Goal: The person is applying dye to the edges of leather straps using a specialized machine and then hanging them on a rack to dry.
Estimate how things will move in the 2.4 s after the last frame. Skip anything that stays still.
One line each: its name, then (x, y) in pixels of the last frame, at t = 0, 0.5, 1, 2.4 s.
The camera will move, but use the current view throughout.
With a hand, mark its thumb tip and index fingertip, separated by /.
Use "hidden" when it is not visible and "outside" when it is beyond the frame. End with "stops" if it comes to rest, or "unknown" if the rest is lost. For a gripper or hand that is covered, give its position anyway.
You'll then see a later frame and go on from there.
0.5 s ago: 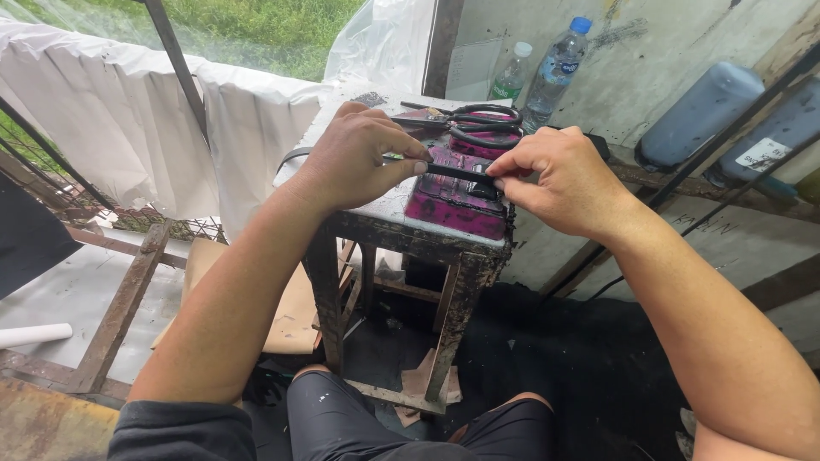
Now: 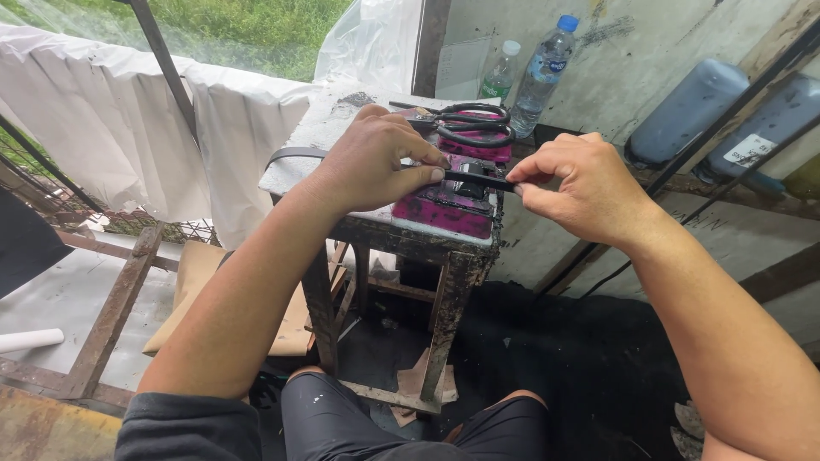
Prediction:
black leather strap: (474, 179) (492, 183) (508, 187) (570, 210)
right hand: (521, 184)/(513, 182) (546, 189)/(540, 188) (584, 201)/(578, 199) (733, 257)/(732, 248)

